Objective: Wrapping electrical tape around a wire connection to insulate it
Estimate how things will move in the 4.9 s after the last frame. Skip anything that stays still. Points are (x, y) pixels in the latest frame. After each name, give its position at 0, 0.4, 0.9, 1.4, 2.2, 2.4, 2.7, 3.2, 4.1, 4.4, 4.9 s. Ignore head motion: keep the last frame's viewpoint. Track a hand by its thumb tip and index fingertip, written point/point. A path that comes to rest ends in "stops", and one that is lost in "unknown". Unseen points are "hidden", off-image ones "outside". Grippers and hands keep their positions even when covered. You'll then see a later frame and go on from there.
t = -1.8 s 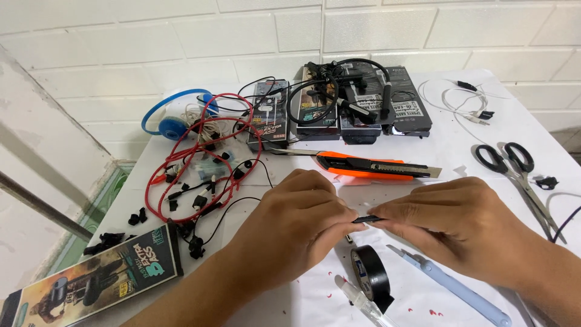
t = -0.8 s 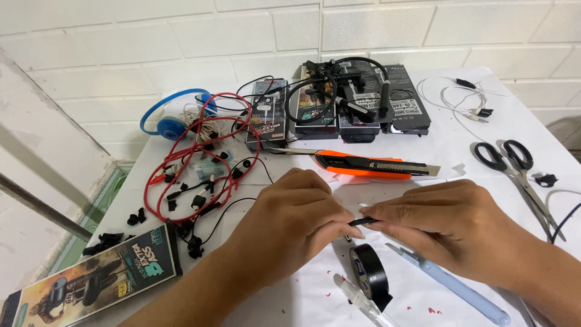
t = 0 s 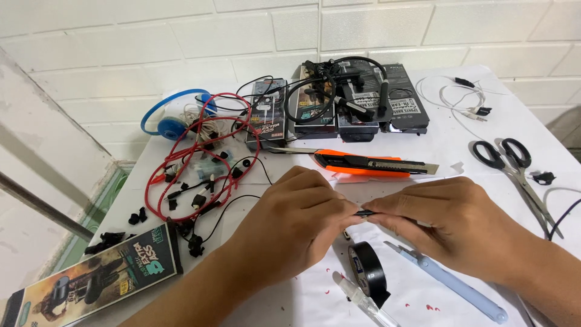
left hand: (358, 221)/(355, 215) (364, 217)/(355, 222) (358, 214)/(356, 224) (357, 211)/(354, 214) (360, 211)/(351, 218) (358, 212)/(352, 218) (361, 214)/(360, 206) (359, 211)/(357, 201) (358, 219)/(360, 209) (358, 219)/(357, 207) (359, 215)/(353, 204)
right hand: (382, 226)/(367, 210) (382, 227)/(373, 215) (377, 228)/(365, 213) (376, 226)/(366, 210) (378, 222)/(368, 207) (376, 224)/(369, 210) (377, 221)/(369, 206) (388, 218)/(359, 186) (399, 193)/(382, 219) (405, 193)/(386, 178) (391, 189)/(388, 183)

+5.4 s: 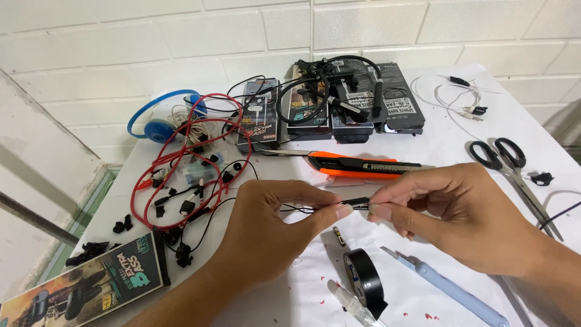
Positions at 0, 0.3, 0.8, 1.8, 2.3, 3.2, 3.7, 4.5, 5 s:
black earphone cable with inline connection: (356, 203) (357, 205) (358, 209) (360, 216) (356, 213) (357, 219) (349, 220) (353, 214) (353, 214)
left hand: (348, 209)/(343, 204) (348, 210)/(345, 206) (349, 219)/(347, 209) (351, 224)/(352, 214) (352, 222)/(348, 210) (348, 210)/(344, 214) (344, 207)/(337, 215) (345, 207)/(339, 225) (341, 208)/(343, 224)
right hand: (384, 214)/(369, 210) (375, 223)/(372, 213) (375, 222)/(375, 213) (375, 225)/(373, 208) (377, 218)/(376, 202) (365, 234)/(362, 209) (367, 229)/(362, 233) (362, 218)/(364, 239) (371, 199)/(350, 214)

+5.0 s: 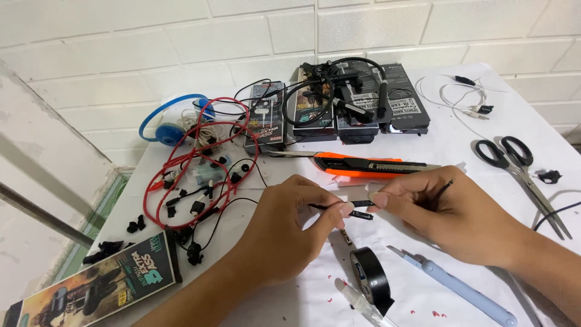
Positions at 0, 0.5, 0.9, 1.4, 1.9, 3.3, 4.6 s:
left hand: (348, 207)/(350, 223) (346, 204)/(345, 210) (346, 202)/(344, 211) (345, 200)/(345, 211) (350, 201)/(348, 211) (355, 215)/(354, 215) (356, 202)/(355, 199)
right hand: (378, 199)/(357, 213) (420, 188)/(440, 208) (378, 203)/(388, 234) (373, 204)/(377, 242) (374, 205)/(370, 240) (366, 209)/(367, 235) (368, 208)/(374, 241)

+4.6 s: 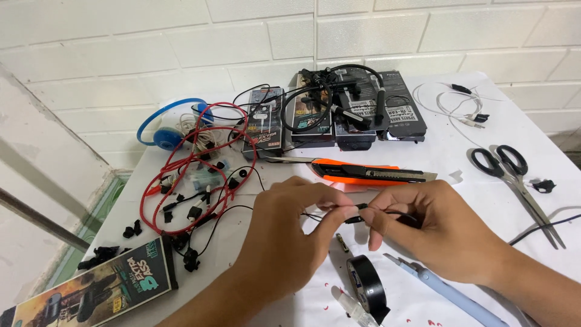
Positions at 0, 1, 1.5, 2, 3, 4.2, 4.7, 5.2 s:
black earphone cable with inline connection: (356, 216) (365, 209) (366, 209) (369, 215) (371, 219) (365, 211) (366, 214) (369, 216)
left hand: (352, 209)/(351, 206) (361, 219)/(355, 215) (363, 218)/(359, 218) (358, 221)/(358, 225) (361, 228)/(365, 231) (354, 220)/(353, 222) (357, 223)/(353, 226) (347, 232)/(358, 228)
right hand: (364, 215)/(369, 248) (370, 205)/(372, 239) (372, 204)/(374, 238) (381, 189)/(371, 229) (380, 213)/(357, 237) (389, 207)/(381, 218) (387, 209)/(364, 218) (379, 208)/(364, 229)

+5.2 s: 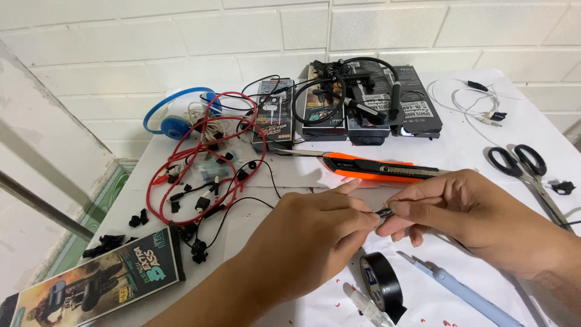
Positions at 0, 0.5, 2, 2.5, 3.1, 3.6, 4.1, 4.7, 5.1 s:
left hand: (362, 229)/(374, 225) (371, 228)/(378, 229) (382, 219)/(370, 212) (372, 214)/(372, 211) (372, 220)/(374, 215) (369, 219)/(372, 225) (377, 221)/(376, 217) (364, 218)/(378, 203) (372, 232)/(367, 212)
right hand: (395, 206)/(378, 227) (393, 206)/(380, 238) (398, 206)/(387, 218) (395, 204)/(375, 217) (396, 202)/(377, 217) (393, 223)/(376, 215) (392, 225)/(382, 217) (397, 223)/(379, 211) (404, 217)/(387, 210)

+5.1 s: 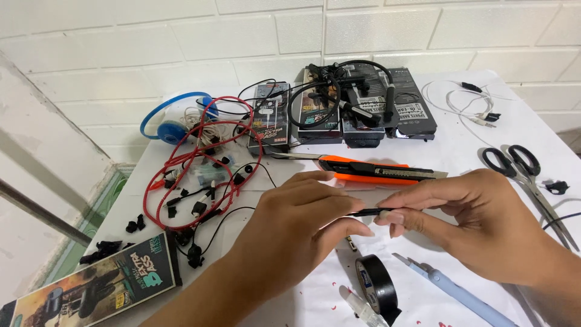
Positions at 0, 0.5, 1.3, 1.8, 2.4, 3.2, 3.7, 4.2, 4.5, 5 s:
black earphone cable with inline connection: (369, 212) (373, 215) (370, 215) (372, 218) (373, 218) (376, 218) (374, 220) (380, 225) (377, 229) (374, 229)
left hand: (368, 234)/(362, 214) (363, 221)/(355, 215) (364, 222)/(349, 217) (371, 227)/(355, 219) (371, 232)/(359, 219) (368, 222)/(362, 217) (366, 225)/(360, 224) (369, 229)/(368, 226) (364, 230)/(366, 228) (374, 237)/(369, 228)
right hand: (400, 218)/(383, 211) (391, 228)/(380, 214) (394, 231)/(383, 210) (395, 230)/(383, 213) (397, 231)/(382, 208) (388, 233)/(378, 212) (391, 231)/(379, 217) (386, 240)/(381, 224) (384, 245)/(381, 233) (383, 243)/(376, 233)

